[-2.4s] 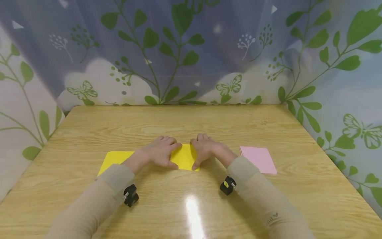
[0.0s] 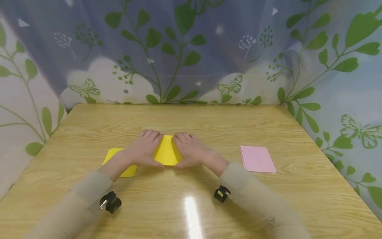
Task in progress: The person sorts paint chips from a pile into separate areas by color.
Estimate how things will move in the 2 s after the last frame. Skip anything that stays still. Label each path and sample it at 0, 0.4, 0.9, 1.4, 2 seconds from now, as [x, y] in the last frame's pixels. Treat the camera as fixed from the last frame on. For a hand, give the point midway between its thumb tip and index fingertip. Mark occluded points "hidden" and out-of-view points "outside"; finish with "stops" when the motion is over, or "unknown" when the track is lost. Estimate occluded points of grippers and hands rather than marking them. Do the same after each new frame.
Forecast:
yellow paint chip: [168, 150] [143, 152] [121, 159] [116, 163] [116, 163]
left hand: [165, 149] [142, 151] [123, 157] [119, 161] [119, 160]
right hand: [174, 151] [152, 152] [132, 158] [127, 163] [125, 163]

